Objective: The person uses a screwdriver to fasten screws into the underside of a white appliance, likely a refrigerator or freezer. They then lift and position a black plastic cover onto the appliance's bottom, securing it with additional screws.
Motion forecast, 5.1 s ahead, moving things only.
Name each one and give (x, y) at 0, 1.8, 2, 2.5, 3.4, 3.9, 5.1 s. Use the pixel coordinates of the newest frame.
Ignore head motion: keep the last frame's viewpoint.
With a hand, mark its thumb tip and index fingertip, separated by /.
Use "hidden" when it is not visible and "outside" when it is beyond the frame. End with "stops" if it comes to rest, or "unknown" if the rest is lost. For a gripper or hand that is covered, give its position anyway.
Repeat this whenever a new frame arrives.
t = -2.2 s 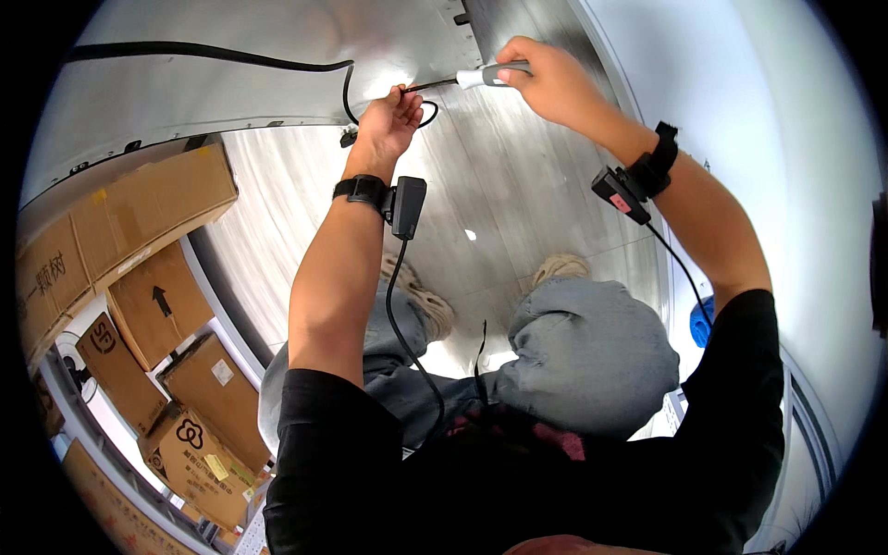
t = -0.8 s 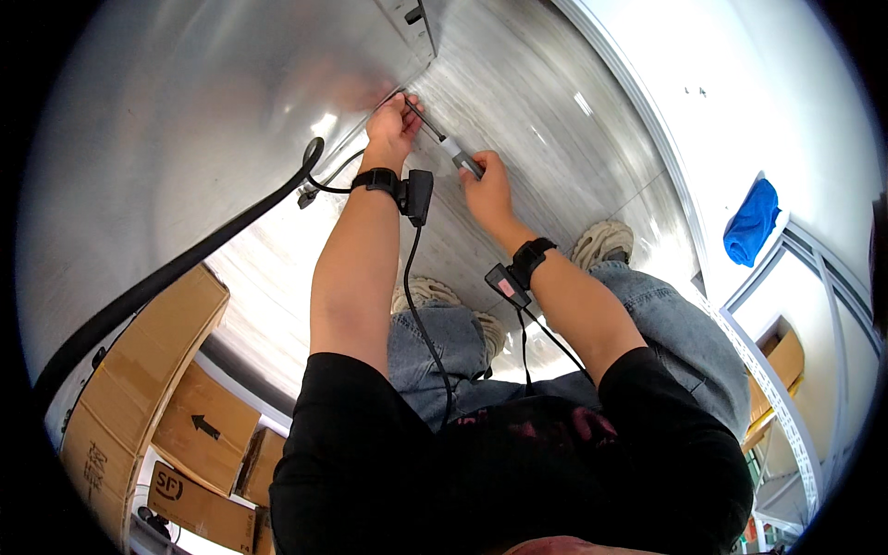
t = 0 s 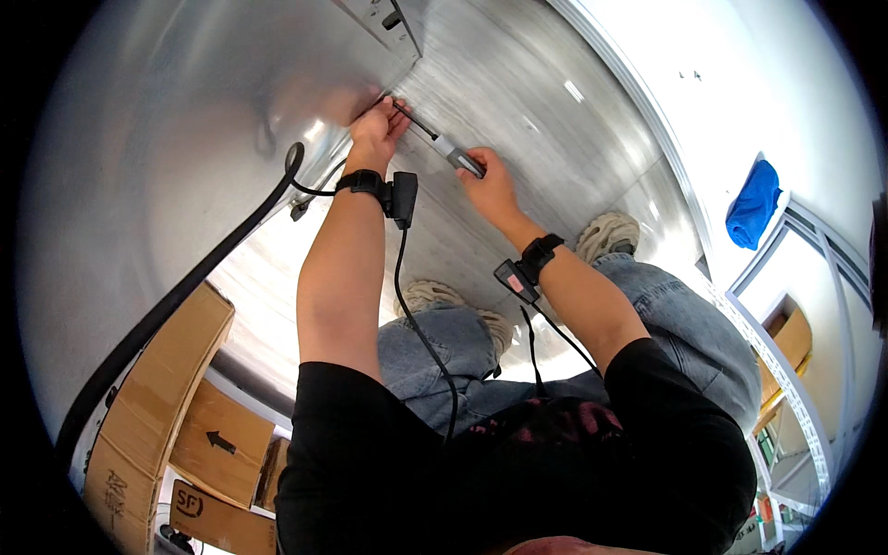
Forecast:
left hand: (391, 97)/(394, 98) (397, 100)/(399, 100) (398, 100)/(399, 99) (396, 99)/(399, 100) (402, 101)/(408, 101) (404, 100)/(408, 101) (410, 103)/(411, 106)
right hand: (461, 170)/(468, 156) (453, 169)/(465, 157) (452, 168)/(463, 157) (467, 160)/(461, 163) (464, 170)/(481, 157) (461, 168)/(467, 152) (443, 158)/(452, 147)

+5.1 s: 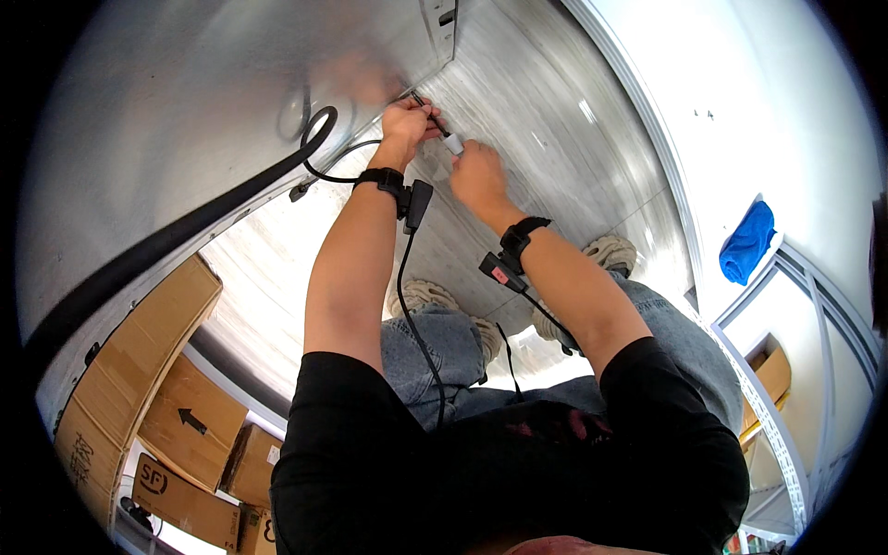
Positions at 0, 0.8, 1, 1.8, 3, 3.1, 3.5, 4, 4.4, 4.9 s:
left hand: (431, 104)/(431, 106) (433, 110)/(433, 117) (436, 111)/(438, 114) (434, 112)/(436, 113) (432, 105)/(436, 110) (431, 107)/(434, 110) (432, 110)/(429, 112) (432, 111)/(413, 98) (433, 113)/(412, 97) (450, 122)/(419, 95)
right hand: (456, 162)/(466, 152) (457, 166)/(466, 151) (461, 162)/(467, 146) (456, 156)/(469, 142) (456, 154)/(471, 147) (456, 153)/(471, 144) (458, 161)/(469, 148) (463, 156)/(470, 149) (464, 156)/(473, 149) (476, 170)/(485, 160)

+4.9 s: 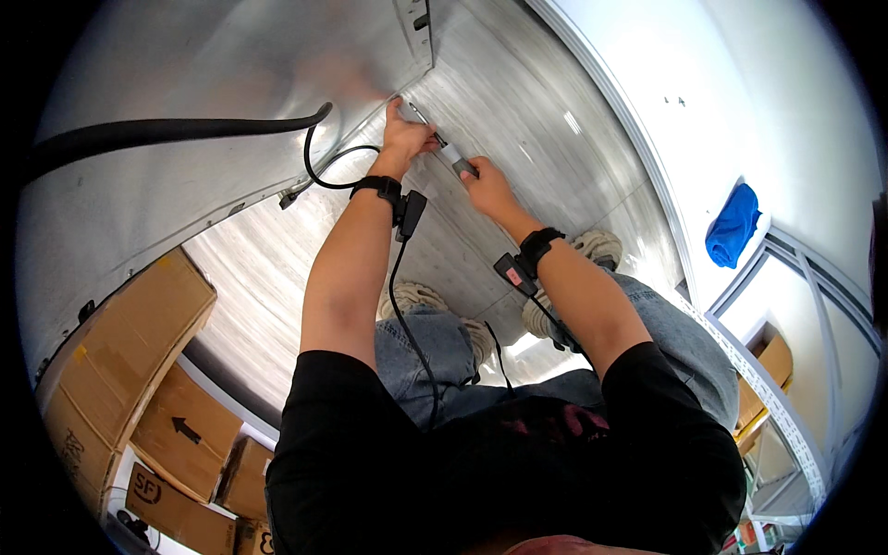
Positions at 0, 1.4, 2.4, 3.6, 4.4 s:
gray and white screwdriver: (450, 153) (673, 148) (671, 145) (404, 201) (404, 215)
small metal screw: hidden hidden (642, 77) (316, 189) (333, 201)
left hand: (434, 127)/(404, 104) (647, 95)/(647, 91) (640, 82)/(637, 76) (308, 191)/(312, 183) (329, 200)/(332, 196)
right hand: (460, 173)/(469, 164) (678, 173)/(678, 169) (678, 171)/(676, 167) (444, 212)/(438, 194) (432, 226)/(431, 207)

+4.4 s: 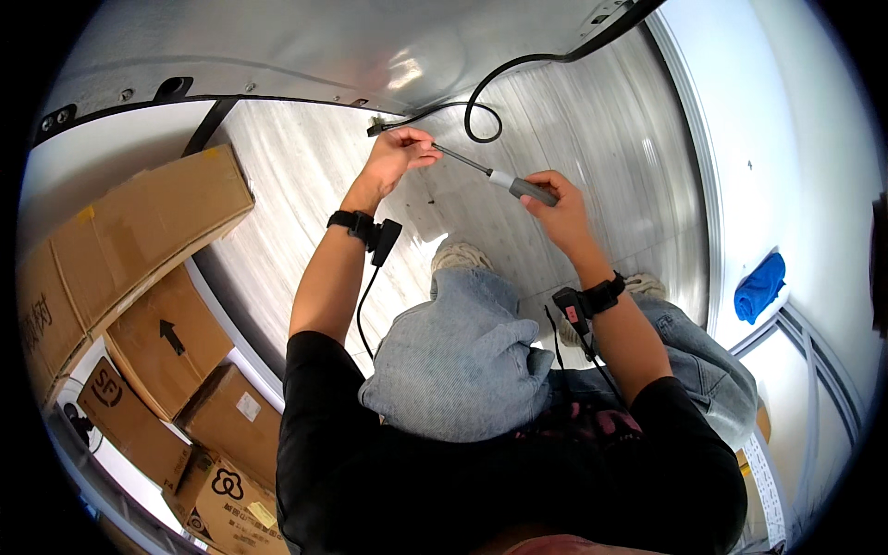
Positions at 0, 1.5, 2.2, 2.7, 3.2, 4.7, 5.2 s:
gray and white screwdriver: (501, 179) (511, 174) (489, 159) (481, 151) (478, 153) stops
small metal screw: (431, 144) (469, 133) (452, 113) (448, 104) (449, 102) stops
left hand: (428, 142)/(431, 139) (467, 129)/(427, 116) (451, 111)/(444, 104) (447, 108)/(445, 105) (453, 110)/(450, 105) (473, 136)/(470, 134) (480, 147)/(477, 139)
right hand: (525, 197)/(529, 180) (527, 193)/(530, 187) (500, 184)/(508, 175) (492, 174)/(499, 170) (490, 174)/(491, 175) (484, 173)/(486, 180) (480, 173)/(484, 184)

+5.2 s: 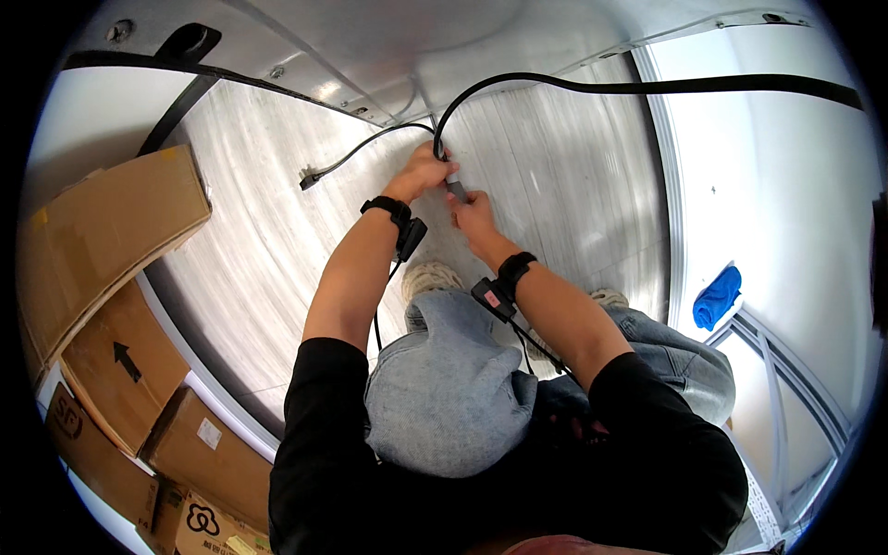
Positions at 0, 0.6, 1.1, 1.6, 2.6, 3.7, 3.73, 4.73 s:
left hand: (453, 165)/(451, 157) (452, 168)/(454, 166) (455, 163)/(450, 166) (453, 164)/(450, 165) (456, 161)/(451, 160) (456, 163)/(448, 155) (456, 163)/(448, 155) (450, 149)/(435, 134)
right hand: (452, 191)/(454, 202) (451, 198)/(468, 186) (446, 188)/(462, 186) (448, 184)/(460, 190) (456, 180)/(458, 195) (450, 189)/(455, 196) (450, 190)/(455, 197) (451, 210)/(466, 196)

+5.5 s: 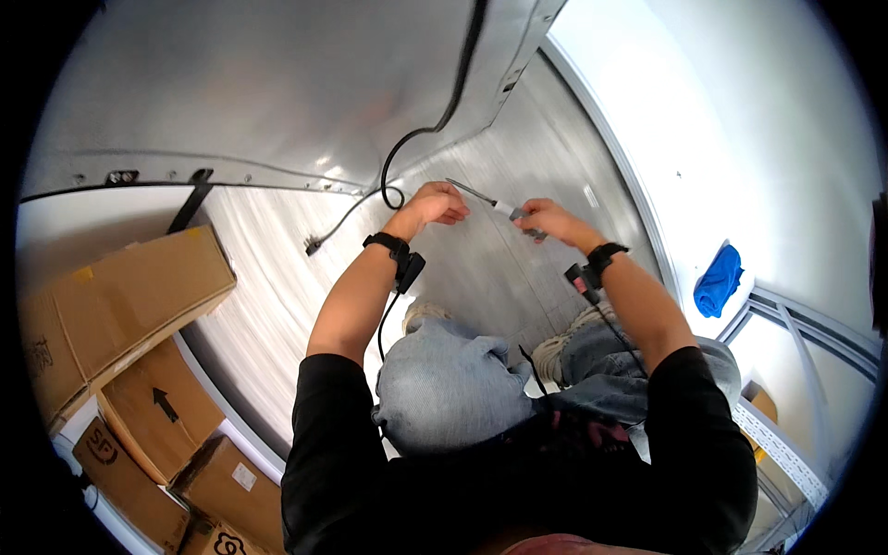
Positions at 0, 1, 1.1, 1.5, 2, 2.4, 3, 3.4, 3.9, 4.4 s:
gray and white screwdriver: (504, 208) (712, 231) (707, 237) (692, 231) (659, 217) (565, 191) (553, 193) (551, 189) (542, 152) (510, 196)
small metal screw: hidden (665, 172) (665, 172) (668, 174) (616, 166) (494, 165) (485, 175) (480, 179) (478, 141) (483, 145)
left hand: (465, 197)/(463, 199) (665, 179)/(665, 167) (662, 177)/(663, 166) (665, 174)/(666, 172) (612, 165)/(611, 162) (487, 160)/(496, 156) (476, 170)/(485, 170) (472, 175)/(481, 176) (472, 136)/(483, 140) (481, 140)/(486, 145)
right hand: (516, 223)/(519, 222) (711, 248)/(707, 250) (707, 254)/(703, 255) (692, 249)/(690, 251) (666, 236)/(667, 232) (583, 209)/(586, 199) (571, 210)/(574, 195) (571, 203)/(574, 186) (562, 167)/(571, 157) (517, 212)/(519, 214)

